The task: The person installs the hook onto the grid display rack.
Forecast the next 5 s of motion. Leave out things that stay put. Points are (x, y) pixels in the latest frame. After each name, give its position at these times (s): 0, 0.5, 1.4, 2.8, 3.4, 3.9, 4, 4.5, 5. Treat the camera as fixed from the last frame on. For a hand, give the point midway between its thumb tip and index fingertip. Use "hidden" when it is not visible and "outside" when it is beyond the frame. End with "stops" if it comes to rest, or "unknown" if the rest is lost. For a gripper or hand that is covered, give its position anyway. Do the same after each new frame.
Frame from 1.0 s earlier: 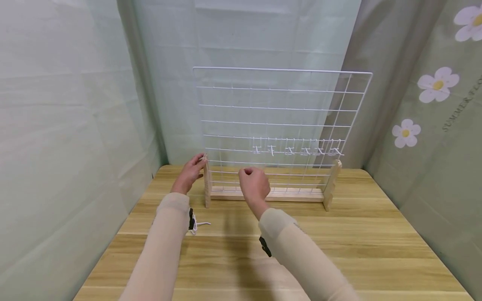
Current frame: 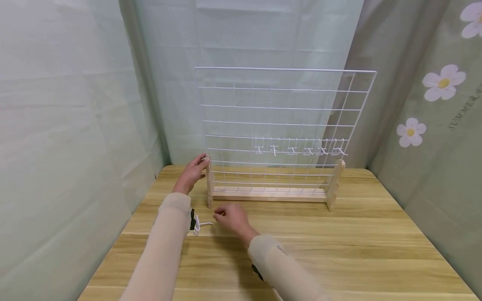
white wire hook: (201, 224) (201, 224) (199, 224) (231, 206) (244, 186) (246, 164) (245, 160) (244, 145) (243, 141)
right hand: (206, 216) (201, 222) (198, 227) (225, 215) (236, 197) (236, 173) (236, 170) (234, 156) (233, 150)

